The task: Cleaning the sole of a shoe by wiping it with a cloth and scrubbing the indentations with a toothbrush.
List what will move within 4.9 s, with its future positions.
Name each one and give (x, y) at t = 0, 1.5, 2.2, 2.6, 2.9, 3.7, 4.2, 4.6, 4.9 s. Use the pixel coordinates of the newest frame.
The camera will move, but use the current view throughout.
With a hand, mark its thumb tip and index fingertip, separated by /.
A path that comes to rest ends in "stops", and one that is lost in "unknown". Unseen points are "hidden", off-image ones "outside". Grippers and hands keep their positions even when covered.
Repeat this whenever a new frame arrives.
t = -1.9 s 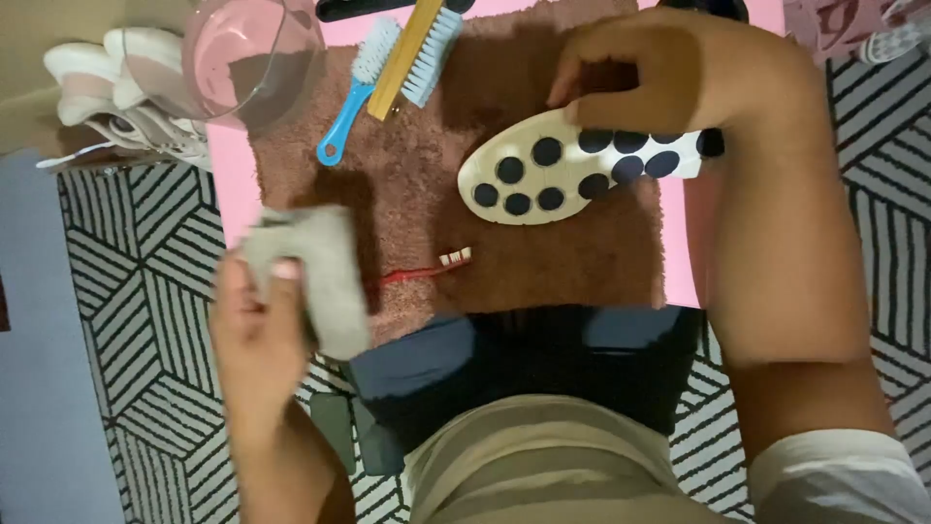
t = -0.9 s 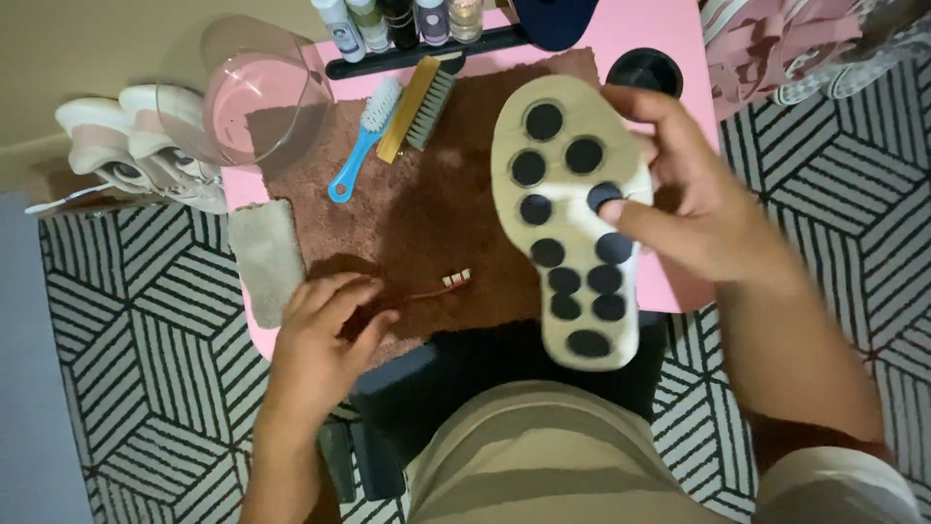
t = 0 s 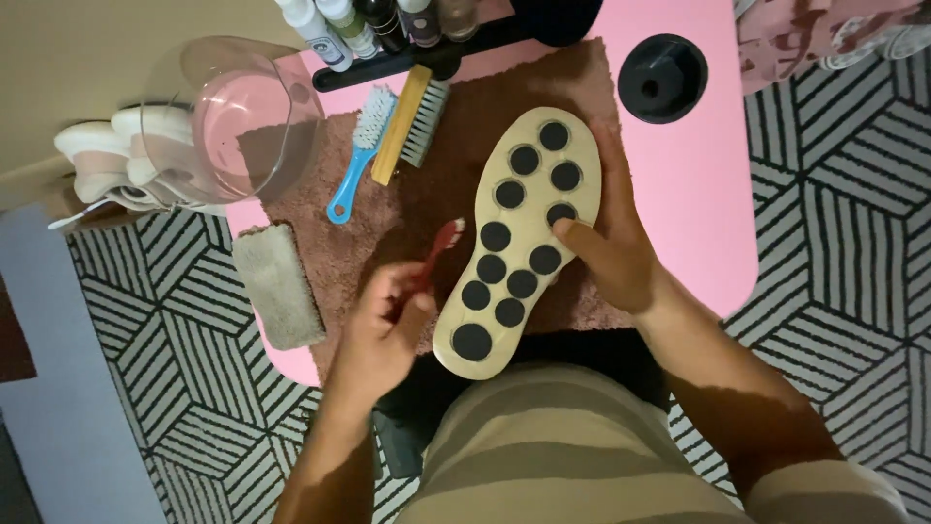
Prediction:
red toothbrush: (428, 269) (272, 249) (153, 179) (166, 182) (155, 182) (314, 255) (458, 266) (523, 253) (481, 247)
left hand: (427, 304)/(425, 276) (266, 284)/(242, 231) (119, 207)/(131, 185) (141, 201)/(150, 183) (132, 209)/(131, 186) (309, 263)/(315, 249) (442, 264)/(443, 256) (500, 252)/(499, 245) (463, 241)/(466, 237)
right hand: (561, 223)/(600, 122) (541, 270)/(553, 188) (539, 277)/(544, 198) (539, 275)/(543, 198) (540, 299)/(543, 197) (553, 269)/(551, 193) (550, 276)/(550, 192) (545, 281)/(560, 180) (549, 280)/(560, 175)

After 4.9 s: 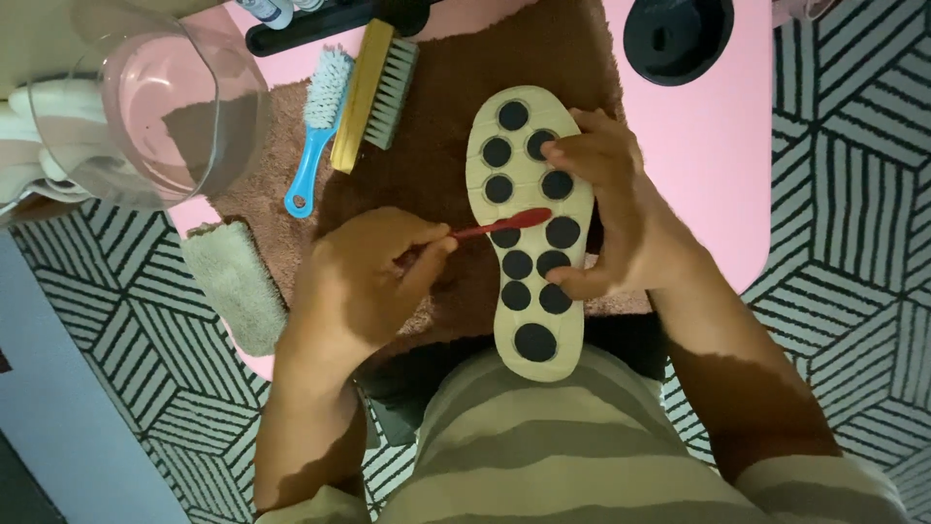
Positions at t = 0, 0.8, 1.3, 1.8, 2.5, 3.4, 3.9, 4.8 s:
red toothbrush: (471, 233) (495, 241) (471, 234) (457, 241) (463, 256) (458, 257) (461, 251) (440, 255)
left hand: (445, 243)/(449, 237) (471, 250)/(472, 249) (452, 246)/(448, 248) (440, 256)/(434, 261) (438, 264)/(442, 268) (435, 271)/(436, 267) (440, 264)/(435, 270) (418, 269)/(412, 273)
right hand: (545, 274)/(557, 159) (539, 270)/(544, 181) stops

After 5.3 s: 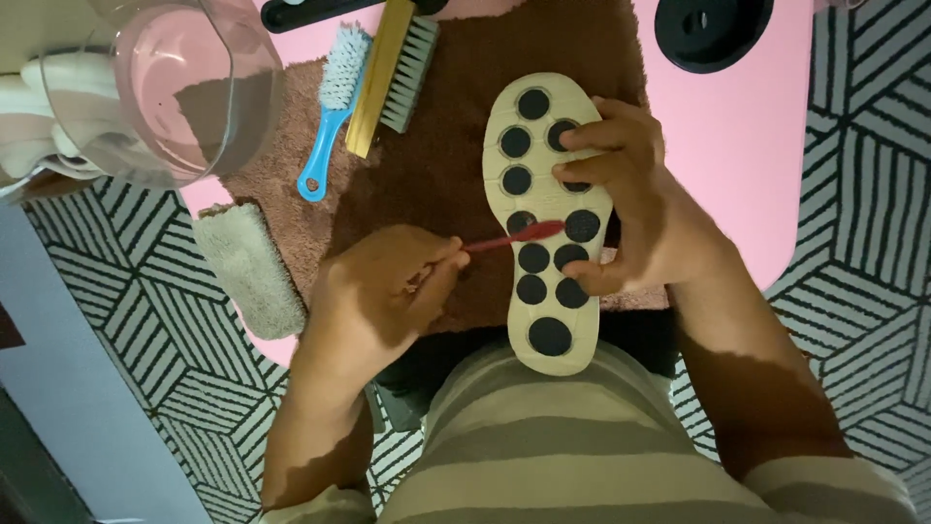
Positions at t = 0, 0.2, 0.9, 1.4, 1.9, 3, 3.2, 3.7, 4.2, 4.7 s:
red toothbrush: (484, 245) (480, 235) (517, 251) (504, 232) (528, 239) (528, 269) (511, 282) (522, 262) (475, 249) (483, 233)
left hand: (456, 261)/(460, 257) (456, 247)/(452, 260) (489, 263)/(487, 264) (479, 246)/(475, 249) (491, 253)/(497, 255) (498, 280)/(491, 297) (488, 274)/(465, 319) (489, 279)/(473, 301) (453, 261)/(442, 277) (456, 256)/(457, 236)
right hand: (559, 270)/(565, 171) (560, 266)/(566, 170) (558, 268)/(564, 170) (560, 265)/(565, 171) (561, 270)/(565, 173) (547, 275)/(549, 186) (548, 278)/(551, 185) (546, 282)/(547, 185) (556, 273)/(559, 180) (554, 275)/(560, 179)

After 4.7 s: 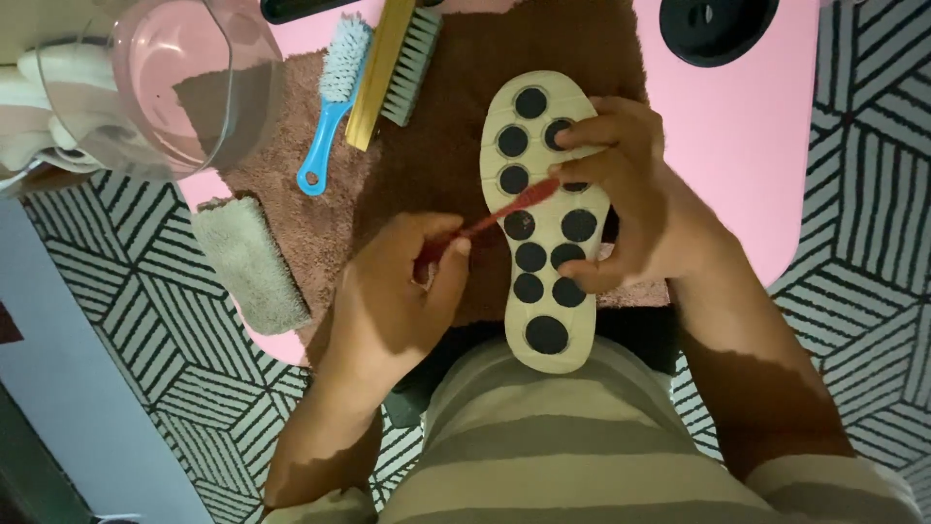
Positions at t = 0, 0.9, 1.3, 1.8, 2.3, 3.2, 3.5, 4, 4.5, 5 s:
red toothbrush: (484, 224) (549, 169) (526, 158) (526, 151) (523, 148) (554, 233) (571, 251) (582, 251) (544, 267) (591, 249)
left hand: (457, 247)/(458, 228) (556, 219)/(531, 181) (530, 210)/(518, 177) (544, 224)/(526, 180) (549, 223)/(525, 182) (535, 250)/(546, 225) (531, 245)/(544, 231) (550, 255)/(538, 246) (535, 260)/(547, 250) (551, 253)/(539, 254)

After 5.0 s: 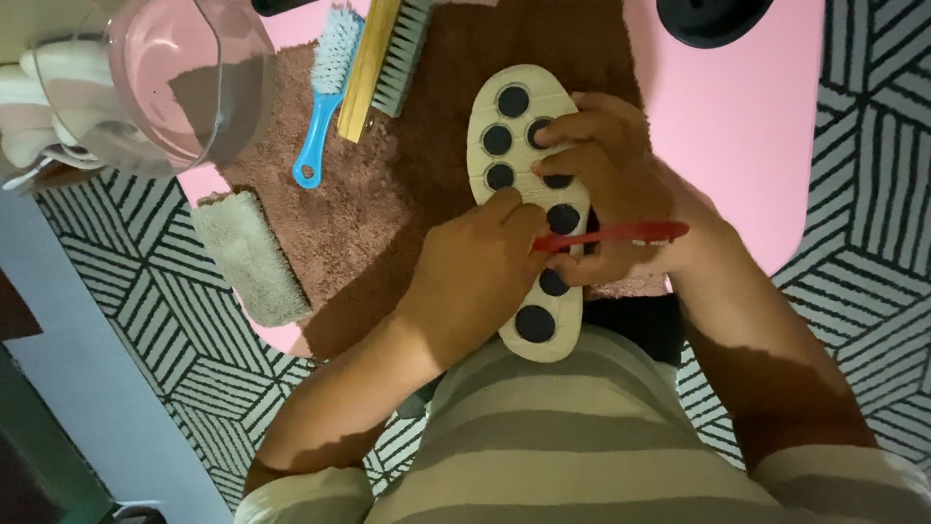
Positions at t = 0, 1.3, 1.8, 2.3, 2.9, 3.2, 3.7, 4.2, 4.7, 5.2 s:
red toothbrush: (585, 239) (368, 224) (291, 231) (87, 164) (121, 143) (103, 170) (104, 249) (275, 265) (454, 260) (442, 254)
left hand: (545, 243)/(532, 244) (379, 242)/(365, 245) (286, 268)/(295, 223) (60, 215)/(73, 178) (87, 185)/(111, 159) (78, 206)/(88, 194) (83, 283)/(78, 264) (268, 281)/(273, 270) (439, 271)/(428, 261) (425, 269)/(414, 258)
right hand: (553, 254)/(541, 168) (550, 271)/(541, 167) (551, 268)/(543, 167) (552, 272)/(544, 172) (550, 274)/(542, 171) (552, 276)/(545, 174) (555, 276)/(546, 170) (554, 271)/(545, 170) stops

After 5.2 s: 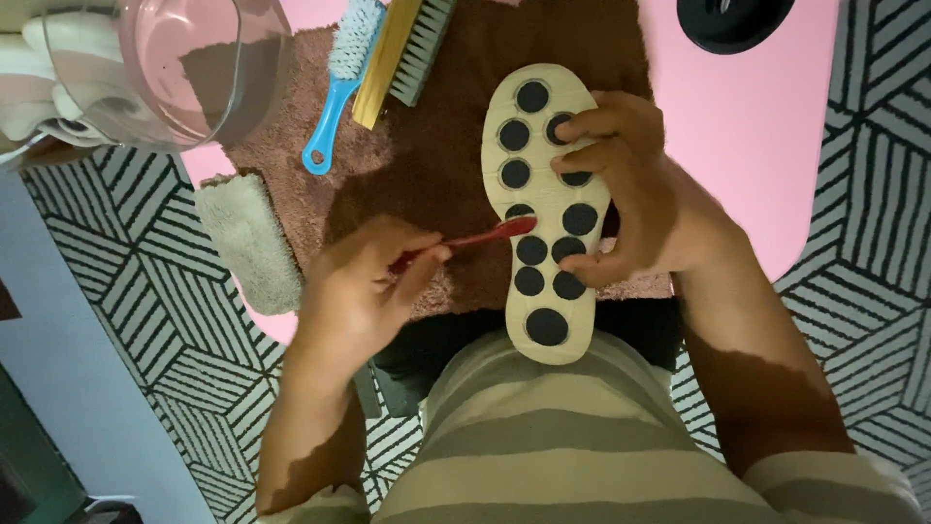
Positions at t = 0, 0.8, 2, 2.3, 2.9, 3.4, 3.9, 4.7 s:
red toothbrush: (458, 243) (452, 252) (456, 231) (434, 235) (460, 249) (463, 248) (453, 238) (445, 243)
left hand: (440, 257)/(431, 246) (431, 262)/(426, 257) (436, 241)/(426, 240) (417, 247)/(410, 243) (443, 263)/(433, 256) (443, 257)/(434, 254) (431, 255)/(424, 247) (427, 257)/(427, 249)

